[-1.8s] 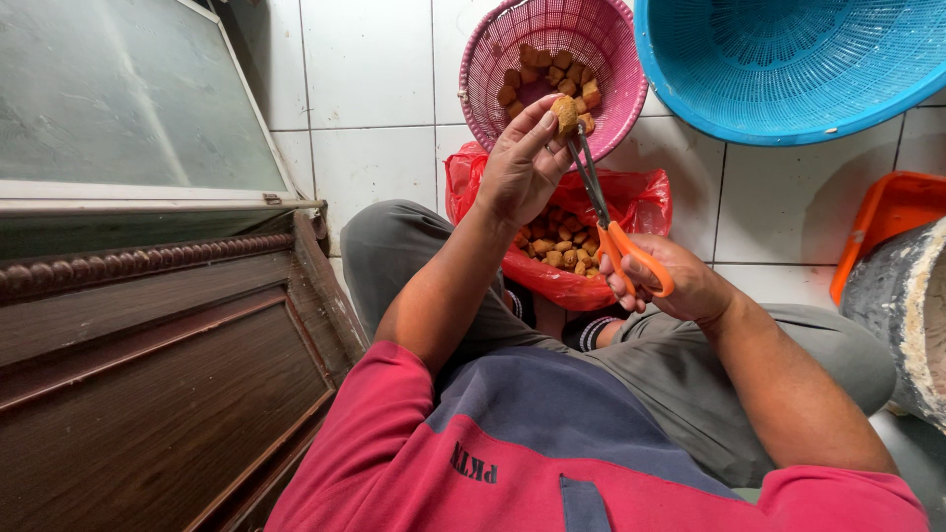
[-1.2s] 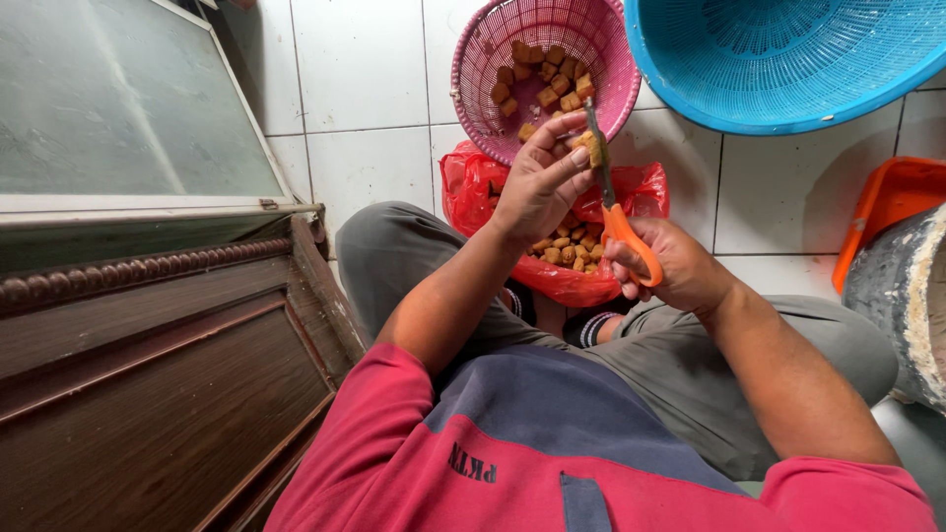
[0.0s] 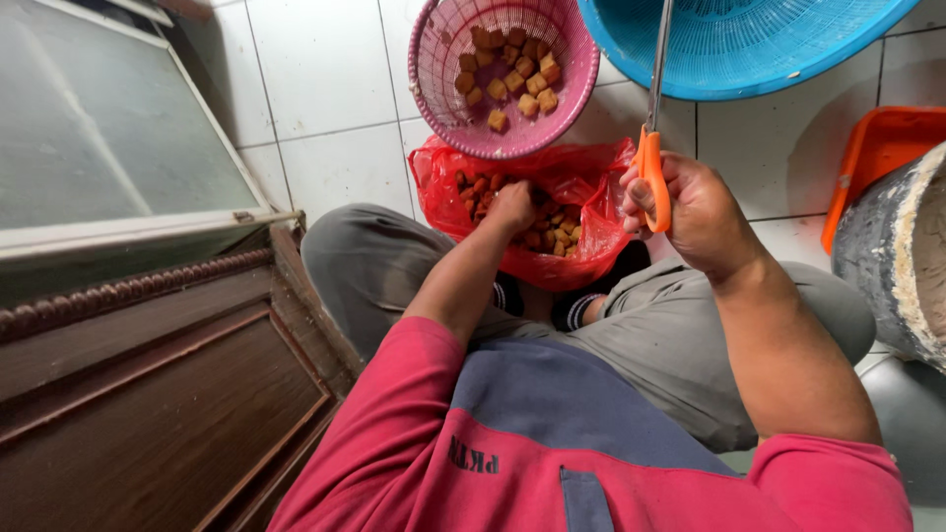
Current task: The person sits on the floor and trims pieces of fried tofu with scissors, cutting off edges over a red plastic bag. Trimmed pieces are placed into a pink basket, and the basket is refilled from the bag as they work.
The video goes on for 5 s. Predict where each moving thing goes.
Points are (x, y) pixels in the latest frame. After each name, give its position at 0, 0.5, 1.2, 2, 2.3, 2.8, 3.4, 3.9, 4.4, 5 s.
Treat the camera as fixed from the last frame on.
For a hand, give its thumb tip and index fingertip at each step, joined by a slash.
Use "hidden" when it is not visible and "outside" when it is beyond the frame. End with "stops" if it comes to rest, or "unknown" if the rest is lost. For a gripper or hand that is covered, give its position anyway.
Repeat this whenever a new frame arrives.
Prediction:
orange-handled scissors: (650, 133) (643, 140) (569, 195) (568, 198) (573, 200) (689, 113) (636, 138) (631, 129) (574, 181) (564, 191)
fried tofu piece: hidden hidden (501, 84) (513, 99) (528, 121) hidden hidden hidden hidden hidden
fried tofu piece: hidden hidden hidden hidden hidden hidden hidden hidden (494, 52) (504, 71)
left hand: (541, 199)/(535, 193) (550, 198)/(544, 180) (483, 90)/(498, 63) (499, 107)/(514, 81) (526, 139)/(534, 112) (544, 157)/(531, 155) (576, 227)/(566, 219) (551, 220)/(547, 211) (467, 56)/(491, 22) (480, 76)/(504, 46)
right hand: (636, 180)/(626, 185) (631, 187)/(624, 191) (590, 234)/(575, 238) (595, 234)/(574, 239) (587, 242)/(576, 244) (684, 168)/(661, 175) (621, 195)/(620, 197) (616, 179)/(611, 184) (597, 220)/(575, 221) (590, 228)/(570, 234)

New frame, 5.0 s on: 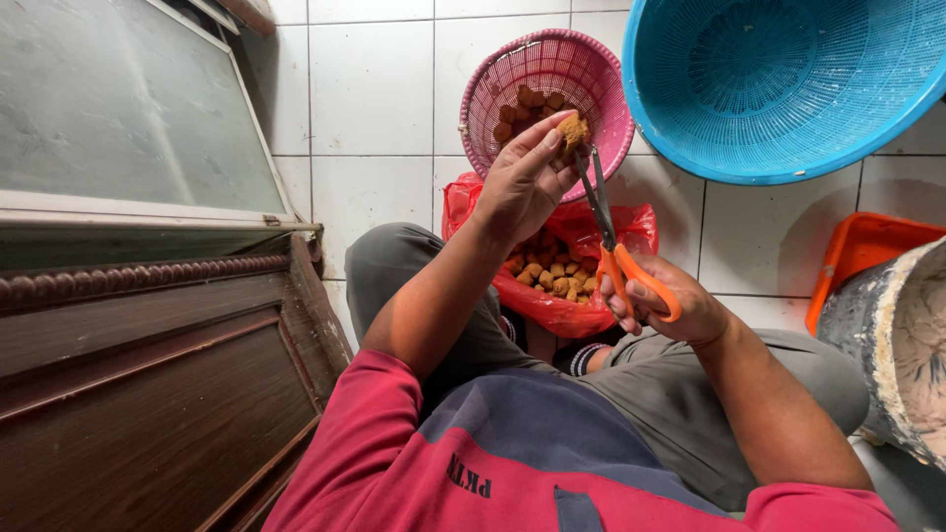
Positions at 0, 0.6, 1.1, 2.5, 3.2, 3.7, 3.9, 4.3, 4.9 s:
orange-handled scissors: (610, 245) (620, 241) (797, 186) (613, 256) (603, 257) (611, 248) (620, 230) (609, 243) (592, 257)
fried tofu piece: (573, 133) (598, 178) hidden hidden hidden hidden hidden hidden hidden
fried tofu piece: hidden hidden hidden (557, 154) (570, 152) (587, 182) (578, 154) hidden hidden
fried tofu piece: hidden hidden hidden (540, 178) (551, 180) (562, 193) (552, 172) (547, 144) (548, 156)
left hand: (553, 134)/(576, 113) (591, 186)/(598, 128) (544, 245)/(537, 239) (541, 142)/(565, 129) (546, 153)/(562, 134) (585, 190)/(597, 155) (569, 159)/(568, 125) (545, 157)/(559, 116) (539, 166)/(557, 128)
right hand: (634, 281)/(608, 285) (636, 278)/(614, 283) (765, 230)/(747, 241) (632, 295)/(610, 294) (621, 292)/(605, 295) (628, 286)/(607, 287) (618, 269)/(612, 276) (609, 279)/(604, 286) (613, 290)/(598, 298)

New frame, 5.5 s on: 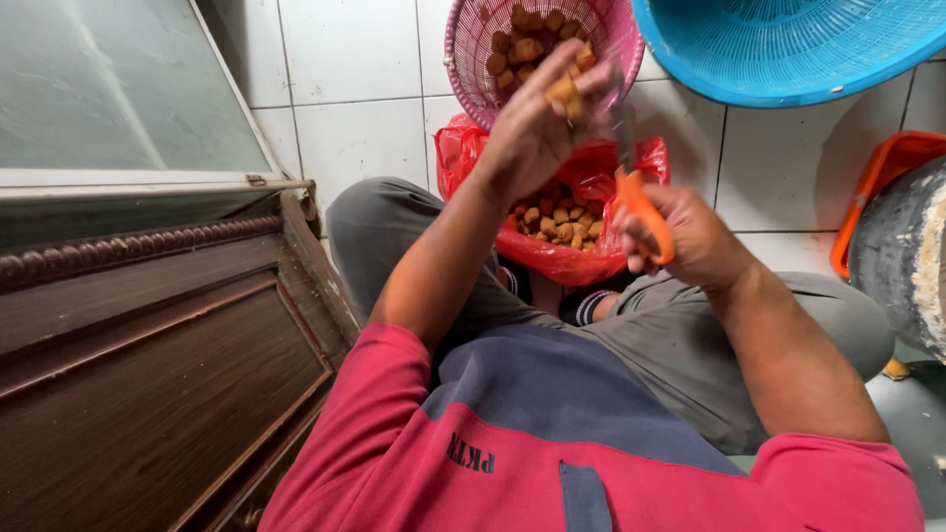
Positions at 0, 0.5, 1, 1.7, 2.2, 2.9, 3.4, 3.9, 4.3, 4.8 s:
orange-handled scissors: (627, 171) (758, 119) (737, 129) (627, 187) (606, 201) (618, 180) (630, 178) (612, 188) (610, 192) (623, 186)
fried tofu piece: hidden hidden hidden (553, 84) (558, 82) (565, 68) hidden hidden hidden hidden
fried tofu piece: hidden hidden hidden (535, 125) (542, 125) (553, 114) (556, 46) (566, 65) (565, 64) (593, 115)
left hand: (564, 90)/(577, 34) (579, 232)/(585, 213) (586, 223)/(582, 209) (523, 65)/(560, 85) (536, 61)/(572, 91) (546, 64)/(567, 99) (545, 50)/(558, 21) (554, 70)/(573, 45) (552, 73)/(571, 48) (585, 128)/(601, 93)
right hand: (630, 214)/(624, 221) (742, 175)/(714, 183) (716, 177)/(696, 179) (646, 232)/(622, 235) (630, 240)/(609, 246) (622, 220)/(612, 229) (641, 218)/(622, 225) (633, 226)/(614, 238) (632, 229)/(613, 239) (653, 225)/(620, 231)

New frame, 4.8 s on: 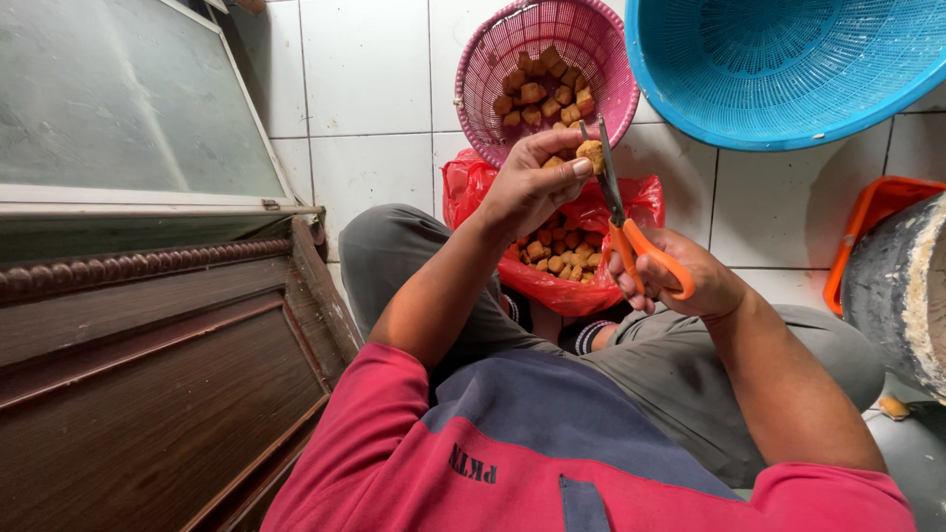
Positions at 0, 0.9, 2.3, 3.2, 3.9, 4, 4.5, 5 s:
orange-handled scissors: (619, 220) (621, 216) (685, 175) (711, 170) (687, 168) (686, 168) (656, 175) (681, 156)
fried tofu piece: (554, 164) (573, 107) (556, 80) hidden hidden hidden hidden hidden
fried tofu piece: hidden hidden hidden hidden hidden (620, 212) (624, 210) (609, 163)
left hand: (584, 167)/(599, 136) (545, 107)/(570, 94) (542, 81)/(532, 68) (552, 220)/(551, 205) (615, 236)/(603, 234) (627, 214)/(608, 212) (612, 212)/(614, 202) (596, 169)/(615, 153)
right hand: (648, 257)/(617, 262) (635, 253)/(618, 260) (678, 220)/(657, 222) (697, 216)/(678, 217) (669, 215)/(661, 220) (658, 219)/(657, 215) (625, 224)/(628, 208) (655, 210)/(642, 199)

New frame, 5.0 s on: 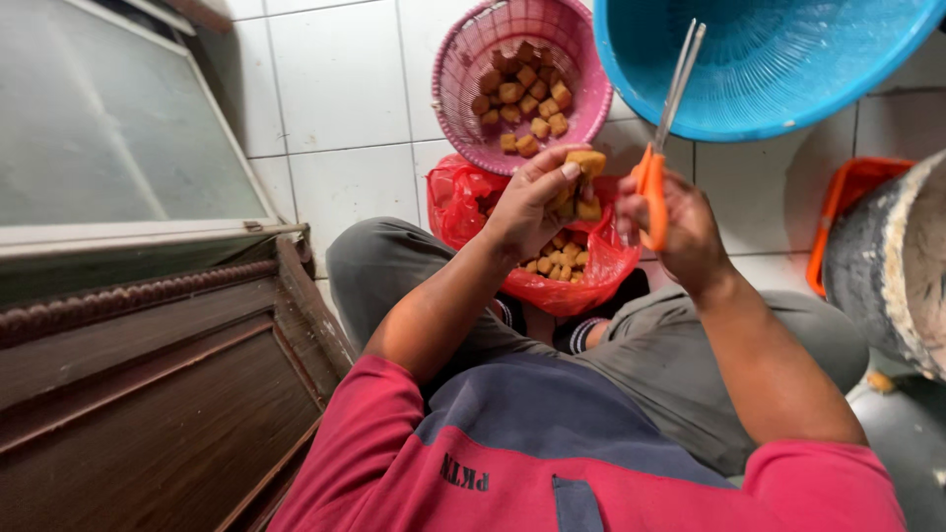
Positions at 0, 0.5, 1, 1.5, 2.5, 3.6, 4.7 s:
orange-handled scissors: (655, 152) (599, 221) (666, 163) (671, 158) (602, 242) (623, 189) (693, 162)
fried tofu piece: (585, 163) (542, 118) (610, 190) (617, 194) (535, 143) (540, 80) hidden
fried tofu piece: (562, 198) (525, 163) (574, 210) (576, 214) (500, 156) (509, 116) (623, 191)
fried tofu piece: (588, 208) (557, 167) hidden hidden (535, 186) (528, 140) (611, 231)
left hand: (573, 169)/(591, 152) (523, 128)/(534, 104) (602, 213)/(603, 177) (610, 222)/(619, 180) (523, 152)/(543, 135) (526, 98)/(531, 83) (613, 201)/(631, 189)
right hand: (633, 207)/(620, 196) (626, 262)/(600, 260) (615, 214)/(628, 187) (625, 210)/(622, 196) (638, 282)/(609, 285) (618, 238)/(609, 244) (629, 207)/(646, 191)

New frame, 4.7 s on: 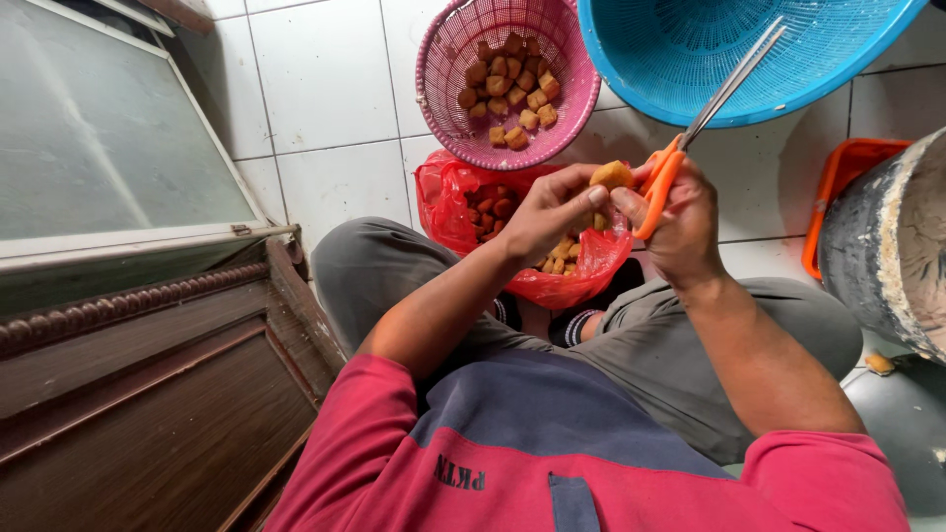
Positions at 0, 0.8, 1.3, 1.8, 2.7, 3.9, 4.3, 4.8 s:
orange-handled scissors: (680, 145) (587, 221) (591, 219) (605, 189) (600, 205) (596, 206) (621, 175) (670, 148)
fried tofu piece: (610, 177) (524, 105) (554, 155) (484, 54) hidden hidden hidden hidden
fried tofu piece: (600, 219) (518, 161) (550, 193) (495, 94) (542, 112) (564, 147) (506, 65) hidden
fried tofu piece: hidden (540, 164) (520, 139) (503, 119) (545, 155) (561, 187) (502, 94) (596, 190)
left hand: (601, 188)/(619, 175) (508, 113)/(536, 102) (549, 162)/(562, 168) (489, 90)/(493, 58) (538, 129)/(537, 87) (559, 157)/(574, 127) (492, 90)/(481, 40) (588, 200)/(607, 167)
right hand: (617, 194)/(634, 177) (617, 262)/(592, 263) (620, 258)/(594, 262) (608, 232)/(599, 236) (616, 246)/(598, 249) (612, 248)/(596, 252) (616, 216)/(610, 222) (615, 203)/(630, 184)

